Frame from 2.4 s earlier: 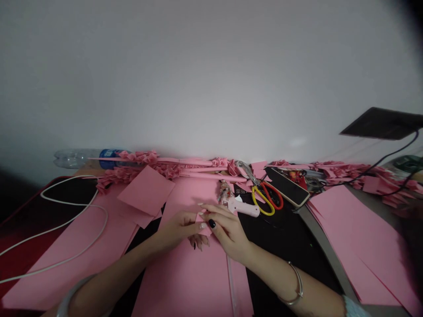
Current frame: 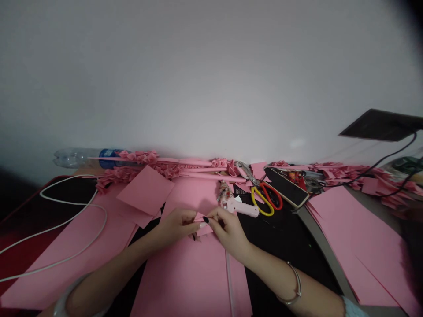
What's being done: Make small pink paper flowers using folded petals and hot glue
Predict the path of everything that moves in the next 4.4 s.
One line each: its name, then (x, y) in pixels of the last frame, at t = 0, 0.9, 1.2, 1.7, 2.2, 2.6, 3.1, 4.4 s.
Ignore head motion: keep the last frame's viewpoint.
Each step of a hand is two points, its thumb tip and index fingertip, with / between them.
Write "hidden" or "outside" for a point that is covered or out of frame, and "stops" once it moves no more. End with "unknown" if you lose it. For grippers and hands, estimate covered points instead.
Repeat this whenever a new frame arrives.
small folded pink paper petal: (203, 225) (200, 220) (199, 224) (202, 224) (200, 221) (200, 220) (204, 236) (206, 233)
right hand: (209, 218)/(207, 225) (209, 217)/(205, 217) (205, 222)/(202, 223) (210, 218)/(201, 224) (213, 224)/(198, 219) (214, 220)/(201, 216) (203, 227)/(214, 241) unknown

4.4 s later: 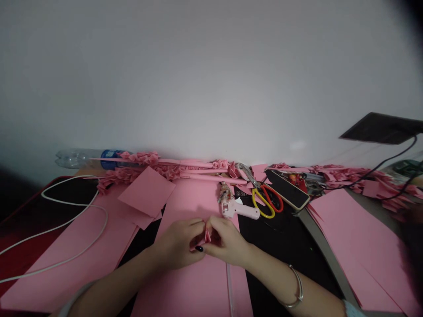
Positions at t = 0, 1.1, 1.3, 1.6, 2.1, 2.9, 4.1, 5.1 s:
small folded pink paper petal: (206, 235) (205, 220) (205, 219) (203, 216) (201, 220) (200, 218) (205, 229) (205, 234)
left hand: (197, 246)/(200, 244) (205, 218)/(209, 216) (205, 219)/(207, 225) (203, 215)/(205, 219) (205, 213)/(207, 216) (203, 208)/(203, 213) (210, 232)/(205, 242) (203, 234)/(196, 243)

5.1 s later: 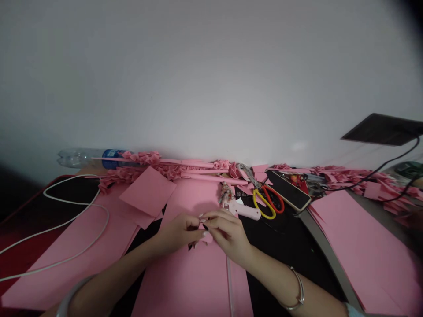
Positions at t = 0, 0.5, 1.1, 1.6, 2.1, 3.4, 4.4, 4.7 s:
small folded pink paper petal: (206, 234) (206, 238) (203, 229) (201, 226) (207, 232) (205, 222) (202, 220) (201, 219)
left hand: (204, 234)/(197, 243) (206, 238)/(197, 248) (206, 228)/(198, 241) (208, 227)/(201, 238) (208, 231)/(205, 243) (208, 223)/(206, 233) (209, 219)/(208, 223) (209, 219)/(209, 222)
right hand: (208, 225)/(201, 229) (208, 225)/(201, 229) (210, 227)/(198, 219) (208, 227)/(196, 216) (212, 220)/(213, 227) (211, 217)/(204, 221) (215, 220)/(201, 215) (214, 221)/(201, 214)

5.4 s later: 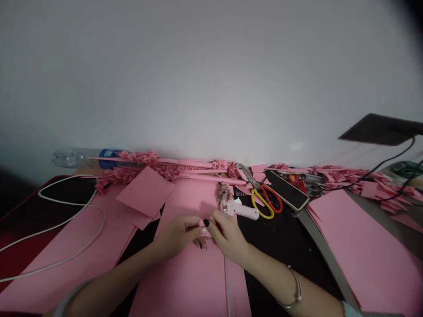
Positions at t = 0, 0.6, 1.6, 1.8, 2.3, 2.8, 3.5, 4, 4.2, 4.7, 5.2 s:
small folded pink paper petal: (205, 229) (203, 231) (205, 220) (205, 220) (205, 219) (206, 222) (203, 223) (205, 218) (203, 218) (201, 223) (202, 225)
left hand: (211, 229)/(209, 238) (202, 232)/(204, 232) (201, 217)/(200, 227) (200, 215)/(201, 226) (200, 219)/(205, 221) (201, 217)/(201, 226) (202, 221)/(200, 221) (201, 218)/(201, 218) (201, 217)/(201, 217) (197, 224)/(201, 217) (195, 228)/(191, 229)
right hand: (210, 220)/(215, 231) (206, 226)/(214, 240) (211, 218)/(207, 222) (212, 217)/(208, 221) (213, 218)/(208, 221) (211, 219)/(206, 224) (212, 223)/(213, 232) (210, 218)/(213, 220) (211, 219)/(209, 222) (209, 225)/(203, 228) (209, 230)/(210, 234)

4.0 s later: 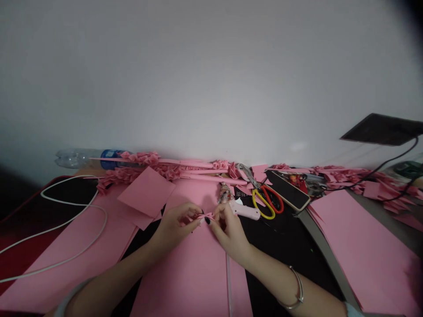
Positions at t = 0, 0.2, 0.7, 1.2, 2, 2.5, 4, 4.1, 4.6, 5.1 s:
small folded pink paper petal: (206, 218) (204, 218) (201, 223) (202, 226) (203, 227) (203, 227) (203, 223) stops
left hand: (202, 218)/(201, 218) (202, 218)/(202, 217) (198, 224)/(201, 217) (196, 228)/(191, 229) (199, 232)/(198, 242) (200, 232)/(197, 241) (194, 228)/(194, 236) (195, 228)/(195, 236) (196, 230)/(194, 238) (199, 226)/(199, 236)
right hand: (210, 219)/(213, 220) (212, 219)/(209, 223) (209, 226)/(204, 228) (210, 230)/(210, 234) (210, 231)/(209, 239) (212, 234)/(211, 239) (210, 230)/(211, 236) (209, 231)/(212, 236) (210, 231)/(209, 237) (212, 230)/(213, 237)

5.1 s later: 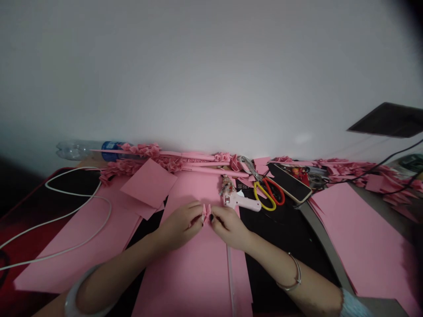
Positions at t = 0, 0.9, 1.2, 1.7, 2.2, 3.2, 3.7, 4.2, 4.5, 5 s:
small folded pink paper petal: (206, 213) (209, 216) (207, 215) (205, 217) (206, 219) (205, 223) (204, 222) (203, 221) (205, 216) (204, 218)
left hand: (201, 217)/(201, 226) (210, 218)/(207, 230) (208, 215)/(204, 228) (206, 214)/(203, 230) (206, 218)/(204, 233) (212, 231)/(202, 232) (211, 221)/(202, 231) (209, 211)/(201, 227) (208, 209)/(203, 224) (206, 208)/(198, 231)
right hand: (214, 221)/(215, 227) (209, 216)/(214, 227) (208, 216)/(214, 225) (205, 224)/(209, 228) (205, 228)/(209, 229) (201, 231)/(203, 238) (203, 229)/(200, 238) (201, 222)/(201, 235) (204, 219)/(206, 230) (203, 221)/(205, 232)

